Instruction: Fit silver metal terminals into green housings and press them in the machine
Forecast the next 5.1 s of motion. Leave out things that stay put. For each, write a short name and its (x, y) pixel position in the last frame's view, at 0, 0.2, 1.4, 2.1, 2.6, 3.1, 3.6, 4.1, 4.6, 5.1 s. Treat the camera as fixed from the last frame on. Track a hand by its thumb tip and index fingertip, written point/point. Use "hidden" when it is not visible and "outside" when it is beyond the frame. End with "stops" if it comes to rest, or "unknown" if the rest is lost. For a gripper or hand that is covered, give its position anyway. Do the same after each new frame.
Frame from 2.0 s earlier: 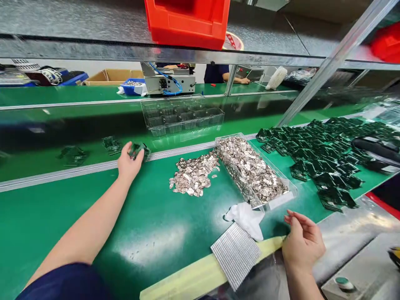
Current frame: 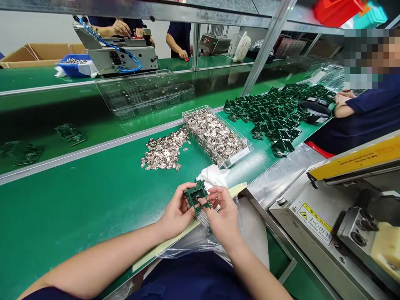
green plastic housing: (196, 196) (199, 197) (211, 216) (222, 219) (213, 181) (205, 182) (183, 169) (197, 179) (209, 183) (213, 182)
silver gridded sheet: (202, 217) (202, 217) (202, 217) (202, 217) (216, 211) (216, 217) (212, 201) (199, 214) (205, 213) (207, 209)
left hand: (200, 206)/(196, 187) (198, 204)/(198, 189) (212, 218)/(208, 202) (224, 219)/(218, 202) (221, 187)/(210, 180) (210, 185)/(202, 177) (195, 176)/(182, 174) (206, 187)/(192, 181) (215, 187)/(205, 178) (216, 184)/(209, 176)
right hand: (203, 199)/(208, 192) (203, 200)/(209, 193) (215, 217)/(223, 216) (234, 218)/(239, 218) (207, 223)/(204, 227) (212, 224)/(204, 226) (212, 210)/(207, 209) (214, 210)/(201, 206) (209, 234)/(205, 241) (212, 221)/(208, 229)

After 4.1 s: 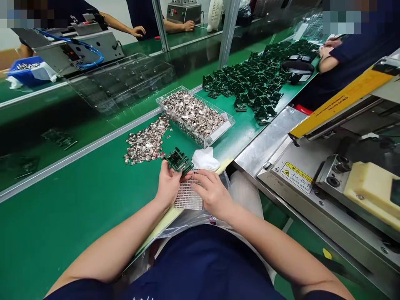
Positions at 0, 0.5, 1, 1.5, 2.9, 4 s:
green plastic housing: (179, 162) (191, 163) (196, 161) (196, 160) (209, 173) outside
silver gridded sheet: (188, 193) (195, 192) (197, 187) (186, 177) stops
left hand: (187, 167)/(175, 165) (196, 165)/(188, 159) (198, 163)/(191, 157) (198, 162)/(191, 156) (204, 177)/(205, 162) outside
right hand: (201, 187)/(188, 186) (200, 208)/(199, 215) (201, 197)/(200, 205) (205, 204)/(208, 215) (213, 172)/(217, 177) outside

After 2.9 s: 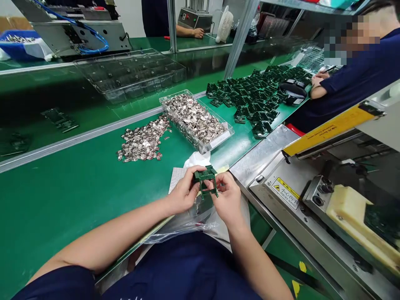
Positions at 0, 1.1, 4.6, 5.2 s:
green plastic housing: (206, 180) outside hidden hidden
green plastic housing: hidden hidden (81, 118) (82, 185)
green plastic housing: (383, 222) outside hidden hidden
left hand: (200, 184)/(203, 169) outside (90, 118)/(80, 111) (91, 200)/(51, 174)
right hand: (210, 179)/(214, 185) outside unknown

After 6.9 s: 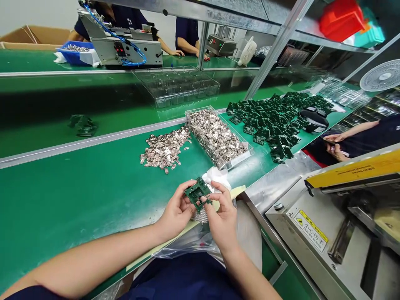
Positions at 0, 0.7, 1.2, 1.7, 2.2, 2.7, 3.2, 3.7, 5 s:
green plastic housing: (198, 193) (196, 200) (199, 203) (196, 204) (194, 211) (204, 184) (206, 185) (206, 189) (216, 199)
silver gridded sheet: (201, 213) (201, 213) (201, 213) (201, 213) (201, 213) (201, 213) (200, 211) (196, 202) (196, 202)
left hand: (198, 204)/(196, 184) (198, 203)/(196, 189) (198, 208)/(197, 193) (198, 210)/(196, 195) (202, 218)/(199, 205) (219, 199)/(214, 184) (213, 194)/(213, 181) (214, 194)/(211, 179) (228, 209)/(228, 194)
right hand: (206, 199)/(205, 200) (204, 201)/(205, 200) (203, 205)/(202, 204) (202, 205)/(204, 204) (206, 216)/(211, 219) (233, 216)/(227, 217) (210, 221)/(203, 230) (219, 223)/(217, 228) (245, 217)/(246, 201)

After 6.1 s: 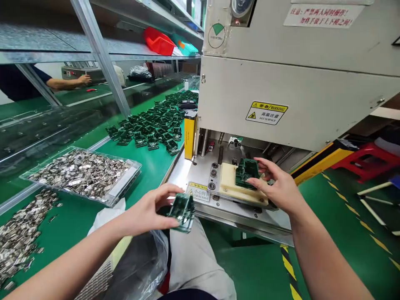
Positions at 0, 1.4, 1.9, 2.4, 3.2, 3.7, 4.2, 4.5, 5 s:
green plastic housing: (248, 172) (159, 149) hidden hidden hidden hidden hidden hidden hidden
green plastic housing: (178, 212) (248, 165) stops
small silver metal terminal: hidden hidden hidden hidden (36, 242) (57, 249) (84, 258) (103, 264) (90, 277)
left hand: (182, 220)/(186, 194) (162, 157)/(162, 144) (67, 190)/(65, 183) outside outside outside outside (78, 290)/(67, 265) (81, 290)/(73, 267)

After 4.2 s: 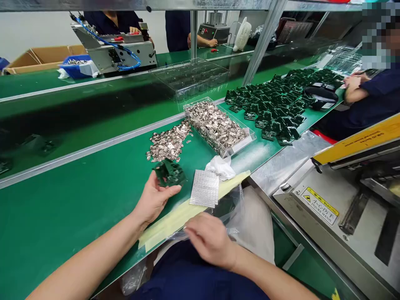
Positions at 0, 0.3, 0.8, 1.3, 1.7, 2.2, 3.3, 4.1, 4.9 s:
green plastic housing: (169, 174) (222, 192) (225, 193) (225, 195) (222, 195) (221, 198) (237, 211) (222, 171) (223, 175)
silver gridded sheet: (205, 188) (205, 188) (205, 188) (205, 188) (205, 188) (205, 188) (205, 188) (209, 196) (215, 197)
small silver metal terminal: (217, 185) (235, 202) (223, 201) hidden hidden hidden hidden hidden hidden
left hand: (182, 185)/(170, 171) (223, 205)/(214, 183) (225, 207)/(217, 188) (218, 201)/(215, 189) (216, 201)/(214, 189) (215, 203)/(214, 191) (221, 216)/(222, 199) (216, 176)/(214, 163) (218, 183)/(217, 171)
right hand: (191, 226)/(186, 229) (241, 202)/(241, 205) (223, 200)/(222, 203) (224, 200)/(226, 197) (223, 203)/(222, 203) (221, 202)/(223, 205) (231, 210)/(232, 214) (218, 203)/(213, 210) (235, 190)/(227, 188)

